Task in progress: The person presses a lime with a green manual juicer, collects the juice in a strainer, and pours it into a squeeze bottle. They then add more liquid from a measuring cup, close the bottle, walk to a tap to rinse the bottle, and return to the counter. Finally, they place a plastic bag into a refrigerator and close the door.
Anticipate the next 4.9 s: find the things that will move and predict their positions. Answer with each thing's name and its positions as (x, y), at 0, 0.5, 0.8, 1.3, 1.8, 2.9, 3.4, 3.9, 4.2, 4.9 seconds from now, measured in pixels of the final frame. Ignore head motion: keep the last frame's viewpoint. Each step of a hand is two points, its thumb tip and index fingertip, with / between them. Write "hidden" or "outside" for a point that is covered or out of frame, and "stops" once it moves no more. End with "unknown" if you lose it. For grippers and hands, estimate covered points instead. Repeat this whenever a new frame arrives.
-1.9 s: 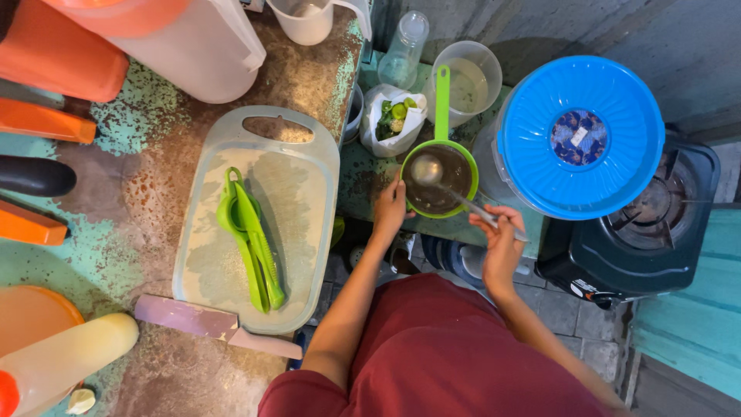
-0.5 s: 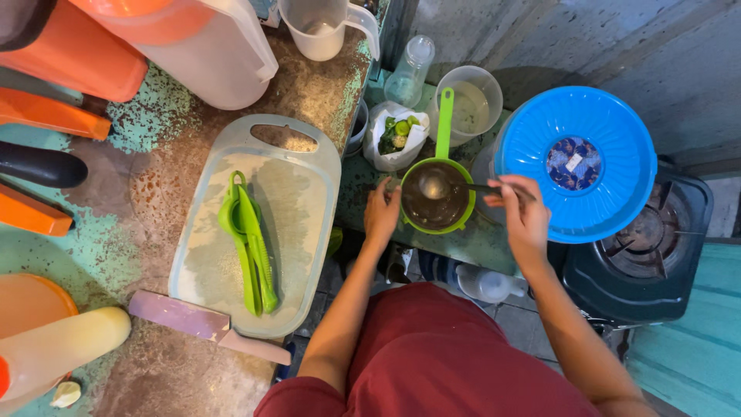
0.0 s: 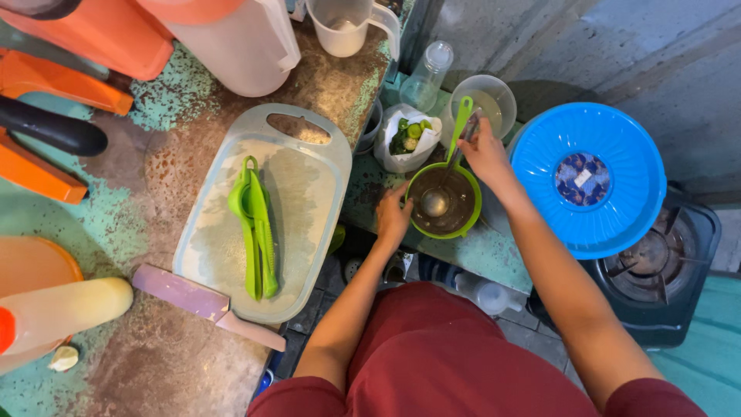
green strainer: (443, 200) (460, 198) (462, 186) (297, 213) (273, 203) (266, 214) stops
metal ladle: (447, 174) (462, 160) (465, 145) (313, 168) (282, 162) (277, 168) stops
green hand lime squeezer: (255, 228) (255, 228) (255, 228) (242, 205) (190, 261) stops
pink kitchen knife: (206, 305) (206, 305) (206, 305) (206, 305) (225, 290) (253, 269) (253, 269) (242, 280) (217, 317) (217, 317)
lime wedge: (64, 358) (64, 358) (64, 358) (64, 358) (64, 358) (64, 358) (64, 358) (64, 358) (64, 358) (123, 314)
left hand: (411, 200)/(409, 180) (426, 194)/(425, 167) (423, 173)/(415, 153) (286, 238)/(255, 210) (299, 279)/(238, 286) (259, 301)/(242, 292) (257, 275)/(250, 276) (269, 230)/(261, 234) (215, 257)/(210, 252) (168, 272)/(140, 282)
right hand: (459, 142)/(470, 122) (464, 142)/(465, 123) (473, 120)/(471, 115) (349, 115)/(352, 110) (316, 113)/(313, 101) (363, 121)/(356, 96) (375, 113)/(369, 91) (401, 107)/(400, 88) (379, 128)/(370, 122) (223, 293)/(212, 296)

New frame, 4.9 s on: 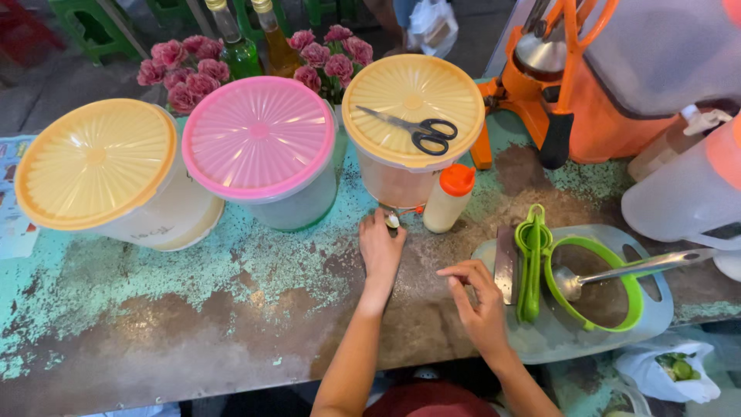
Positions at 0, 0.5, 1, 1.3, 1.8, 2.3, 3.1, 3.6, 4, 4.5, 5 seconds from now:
lime wedge: (391, 220) (375, 218) (353, 197) (357, 202) (355, 155) (374, 132) stops
small red nozzle cap with strap: (418, 210) (405, 212) (396, 213) (395, 187) (389, 113) (377, 113) (392, 133) stops
translucent squeeze bottle: (445, 206) (445, 206) (445, 206) (445, 206) (445, 206) (445, 206) (467, 234) (650, 382) outside (649, 407) (634, 400)
orange nozzle bottle lid: (457, 180) (457, 180) (457, 180) (457, 180) (457, 180) (457, 180) (494, 220) (731, 413) outside outside outside
left hand: (399, 226)/(384, 214) (386, 221)/(373, 211) (367, 205)/(351, 185) (369, 207)/(354, 186) (367, 163)/(351, 140) (388, 139)/(367, 112) (487, 252)/(461, 198) outside/(634, 335) (626, 373)/(621, 363) (534, 282)/(532, 272) (524, 276)/(517, 273)
right hand: (451, 278)/(443, 271) (402, 224)/(401, 212) (381, 230)/(379, 215) (377, 224)/(382, 212) (404, 133)/(415, 135) (376, 105)/(379, 105) (464, 241)/(491, 205) (642, 394)/(667, 377) outside (647, 408)/(670, 398) (623, 396)/(646, 387)

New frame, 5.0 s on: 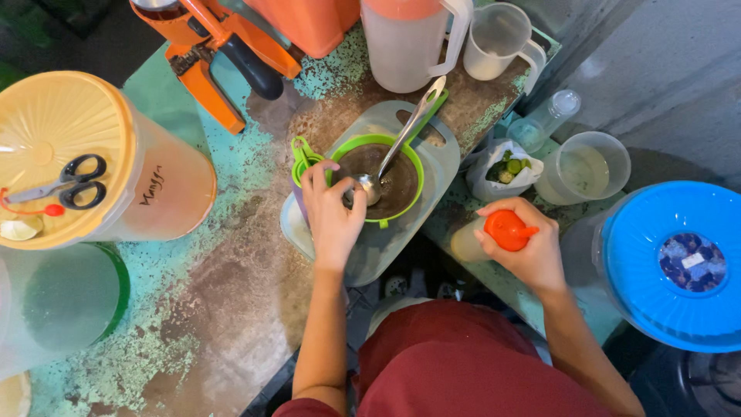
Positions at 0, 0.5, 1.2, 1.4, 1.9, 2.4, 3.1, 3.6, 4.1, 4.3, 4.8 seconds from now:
translucent squeeze bottle: (475, 240) (478, 239) (498, 247) (500, 249) (506, 255) (503, 234) (511, 252) (512, 223) (509, 232) (507, 240) (509, 217)
orange nozzle bottle lid: (507, 229) (514, 228) (535, 234) (540, 237) (548, 240) (530, 216) (544, 236) (537, 203) (533, 214) (530, 218) (537, 211)
left hand: (362, 191)/(356, 193) (488, 261)/(474, 196) (503, 271)/(509, 241) (506, 275)/(519, 242) (504, 282)/(525, 233) (524, 262)/(521, 231) (523, 281)/(531, 234) (538, 240)/(519, 192) (532, 250)/(523, 220) (527, 259)/(524, 221) (524, 232)/(519, 187)
right hand: (478, 233)/(489, 213) (479, 224)/(491, 210) (496, 239)/(497, 227) (504, 247)/(502, 234) (510, 254)/(511, 245) (499, 223)/(500, 215) (509, 246)/(512, 242) (508, 201)/(509, 194) (501, 220)/(505, 215) (502, 223)/(507, 219) (549, 215)/(518, 180)

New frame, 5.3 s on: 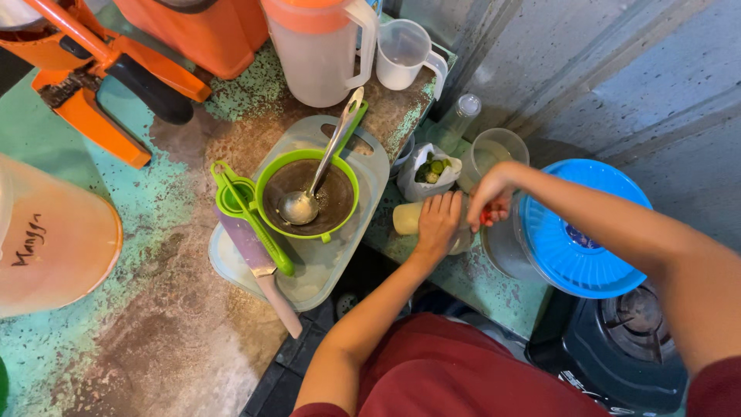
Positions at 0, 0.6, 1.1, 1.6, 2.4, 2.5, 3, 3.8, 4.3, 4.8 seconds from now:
translucent squeeze bottle: (426, 218) (433, 224) (430, 227) (443, 194) (426, 266) (423, 268) (420, 245) (433, 231) (414, 240) (406, 239)
orange nozzle bottle lid: (487, 215) (496, 232) (480, 206) (460, 174) (466, 251) (467, 252) (454, 221) (458, 210) (457, 204) (414, 213)
left hand: (458, 219)/(458, 193) (467, 225)/(465, 204) (453, 229)/(455, 208) (470, 205)/(449, 171) (429, 291)/(460, 271) (428, 292)/(459, 272) (435, 265)/(453, 231) (443, 252)/(451, 205) (427, 260)/(437, 201) (424, 256)/(416, 198)
right hand: (468, 233)/(475, 238) (487, 241)/(494, 235) (463, 198)/(455, 192) (445, 180)/(470, 164) (485, 267)/(450, 245) (482, 266)/(452, 253) (446, 247)/(452, 211) (442, 225)/(443, 190) (459, 228)/(442, 203) (431, 214)/(417, 209)

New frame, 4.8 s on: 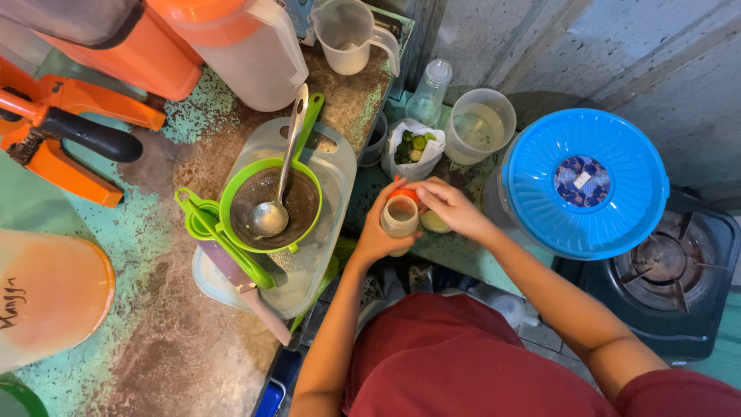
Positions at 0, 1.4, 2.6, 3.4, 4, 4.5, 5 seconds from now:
translucent squeeze bottle: (399, 222) (399, 232) (417, 204) stops
orange nozzle bottle lid: (404, 195) (395, 212) (407, 181) stops
small clear measuring cup: (437, 219) (445, 220) (440, 171) (444, 167) (440, 169) (437, 170) (434, 169)
left hand: (420, 236)/(403, 179) (416, 245)/(399, 205) (437, 214)/(414, 177) stops
right hand: (422, 193)/(408, 189) (446, 185)/(431, 194) (464, 135)/(444, 140) (464, 135)/(448, 138) (455, 141)/(445, 142) (450, 143)/(440, 144) (440, 152)/(433, 150)

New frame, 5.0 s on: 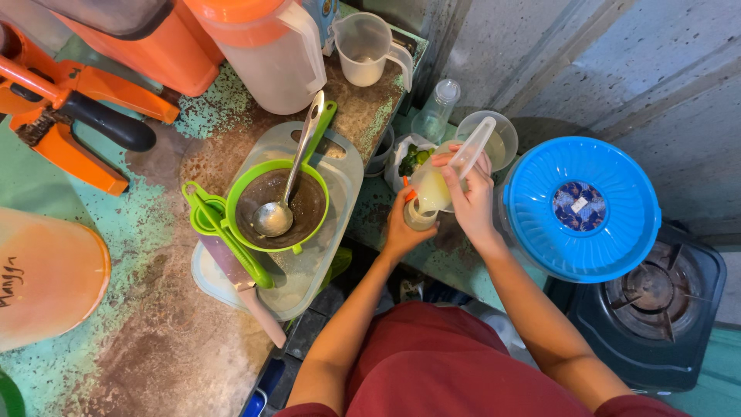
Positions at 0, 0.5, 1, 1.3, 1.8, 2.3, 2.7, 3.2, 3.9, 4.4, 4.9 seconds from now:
translucent squeeze bottle: (419, 215) (418, 214) (419, 213) (418, 213) (419, 214) (402, 210) (405, 214) (427, 224) (430, 211) (432, 209) (439, 205)
orange nozzle bottle lid: (409, 193) (407, 192) (405, 183) (405, 181) (407, 182) (395, 189) (403, 192) (433, 202) (452, 173) (448, 186) (456, 182)
small clear measuring cup: (440, 182) (437, 179) (438, 175) (436, 178) (431, 180) (443, 207) (443, 216) (455, 225) stops
left hand: (437, 225)/(415, 186) (439, 223)/(414, 187) (438, 222)/(416, 188) (440, 221)/(415, 181) (437, 226)/(416, 188) (422, 221)/(398, 184) (424, 226)/(404, 185) (439, 243)/(433, 185) (444, 230)/(425, 155) (447, 223)/(433, 143) (454, 219)/(444, 138)
right hand: (444, 168)/(437, 165) (433, 178)/(431, 173) (425, 193)/(424, 184) (424, 200)/(423, 193) (422, 182)/(416, 176) (466, 179)/(447, 176) (468, 194)/(451, 191) (449, 196)/(428, 200) (467, 178)/(451, 170) (460, 208)/(434, 171) (467, 204)/(445, 163)

